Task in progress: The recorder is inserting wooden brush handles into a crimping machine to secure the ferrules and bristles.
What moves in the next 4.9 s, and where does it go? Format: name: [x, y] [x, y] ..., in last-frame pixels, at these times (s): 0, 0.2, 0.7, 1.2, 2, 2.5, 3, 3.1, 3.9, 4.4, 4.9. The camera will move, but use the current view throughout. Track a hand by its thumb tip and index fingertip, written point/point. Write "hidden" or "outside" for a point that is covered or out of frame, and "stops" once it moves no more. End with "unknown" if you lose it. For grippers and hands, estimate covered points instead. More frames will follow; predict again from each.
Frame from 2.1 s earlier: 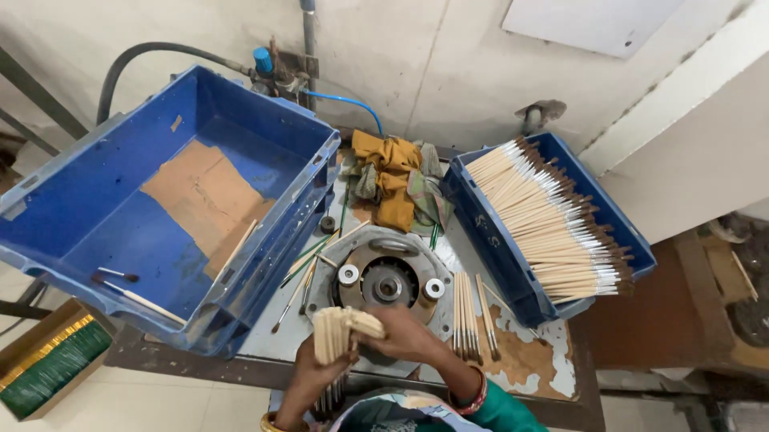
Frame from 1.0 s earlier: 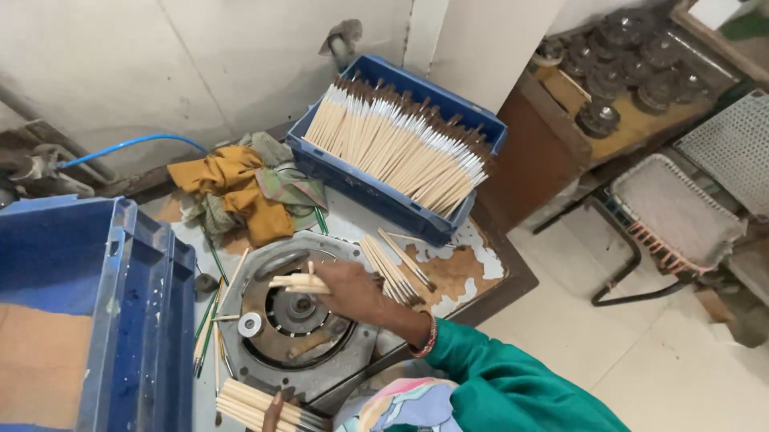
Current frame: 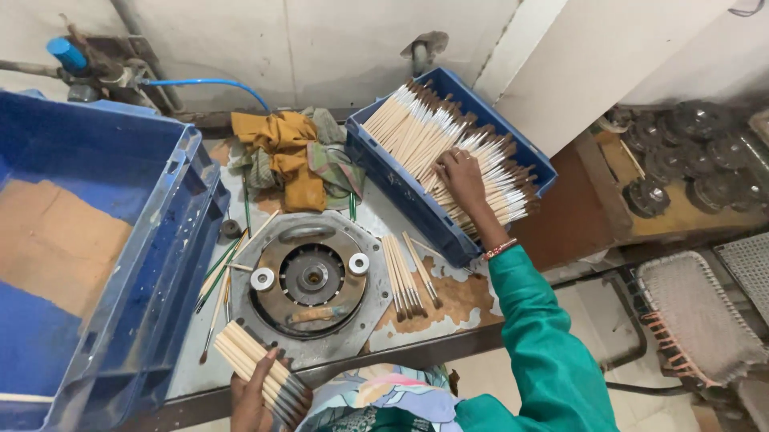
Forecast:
wooden-handled brush: hidden hidden hidden [337, 259] [312, 273] [348, 271] [315, 278] [312, 276] [433, 263] [429, 256] [430, 254]
left hand: [271, 356]/[265, 349] [267, 363]/[260, 356] [287, 360]/[283, 349] [265, 362]/[268, 354] [271, 365]/[269, 357] [283, 359]/[279, 346] [273, 353]/[269, 348] [274, 355]/[271, 350] [268, 361]/[259, 352] [270, 358]/[265, 352] [270, 357]/[266, 347]
right hand: [434, 169]/[441, 164] [432, 164]/[441, 161] [372, 241]/[372, 233] [350, 250]/[351, 255] [304, 278]/[307, 274] [326, 298]/[321, 293] [313, 278]/[315, 269] [311, 277]/[316, 270] [421, 261]/[428, 256] [424, 254]/[430, 254] [423, 254]/[431, 253]

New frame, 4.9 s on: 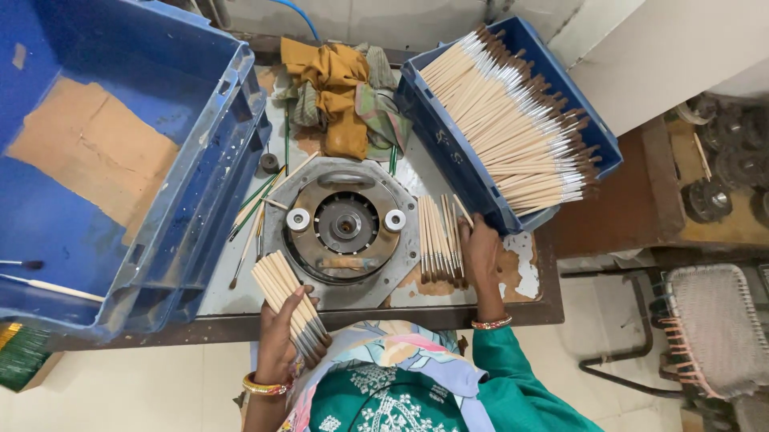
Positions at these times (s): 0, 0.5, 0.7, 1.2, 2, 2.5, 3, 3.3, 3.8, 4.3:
large bundle of wooden-handled brushes: [290, 305] [307, 312] [280, 312] [285, 302] [299, 307] [290, 302] [291, 309] [288, 305] [290, 308] [293, 309]
small bunch of wooden-handled brushes: hidden [344, 273] [413, 193] [352, 217] [362, 247] [354, 222] [326, 270] [364, 223] [349, 227] [350, 246]
left hand: [299, 293]/[295, 283] [324, 310]/[319, 291] [299, 304]/[291, 290] [299, 296]/[296, 288] [317, 307]/[312, 290] [301, 293]/[300, 284] [314, 309]/[307, 295] [305, 296]/[308, 289] [297, 295]/[298, 288] [312, 301]/[308, 294]
right hand: [461, 219]/[469, 219] [345, 278]/[340, 267] [397, 202]/[400, 203] [347, 220]/[352, 214] [350, 255]/[342, 245] [352, 227]/[351, 212] [331, 267]/[323, 250] [361, 228]/[355, 215] [350, 228]/[351, 217] [338, 260]/[337, 249]

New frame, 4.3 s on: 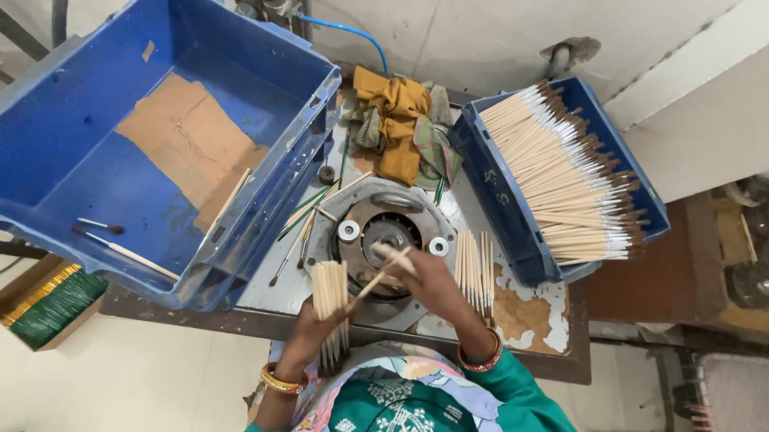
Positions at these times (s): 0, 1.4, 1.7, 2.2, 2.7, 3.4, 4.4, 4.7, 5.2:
small bunch of wooden-handled brushes: [401, 260] [404, 296] [407, 254] [398, 242] [397, 242] [399, 251] [415, 244] [399, 243] [399, 257]
left hand: [350, 308]/[346, 300] [346, 303]/[341, 296] [354, 310]/[347, 297] [339, 298]/[335, 291] [335, 302]/[334, 294] [338, 299]/[337, 292] [346, 298]/[344, 290] [343, 304]/[341, 297] [347, 312]/[344, 298]
right hand: [387, 272]/[388, 261] [384, 294]/[380, 297] [404, 260]/[398, 253] [398, 245]/[398, 231] [397, 242]/[399, 232] [399, 250]/[400, 229] [407, 249]/[407, 234] [398, 244]/[399, 227] [384, 263]/[388, 249]

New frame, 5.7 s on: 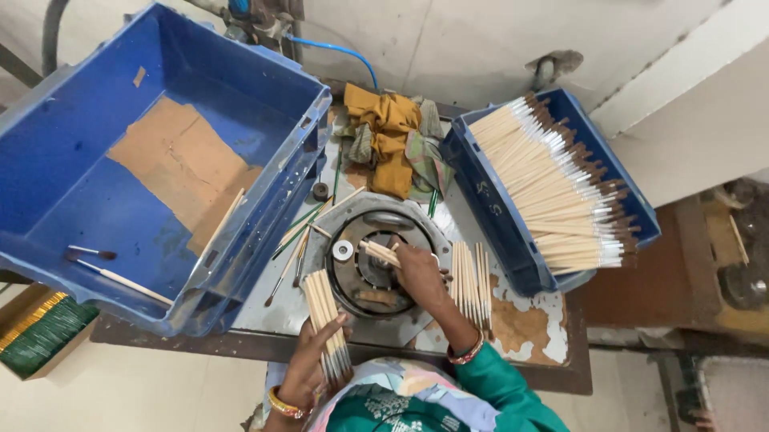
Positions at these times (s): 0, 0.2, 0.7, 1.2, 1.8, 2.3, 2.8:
small bunch of wooden-handled brushes: [396, 259] [394, 257] [375, 286] [395, 263] stops
right hand: [398, 258]/[395, 240] [392, 261]/[393, 245] [377, 289]/[378, 271] [396, 266]/[394, 250] [375, 272]/[381, 258] [396, 266]/[393, 241] [390, 262]/[394, 249]

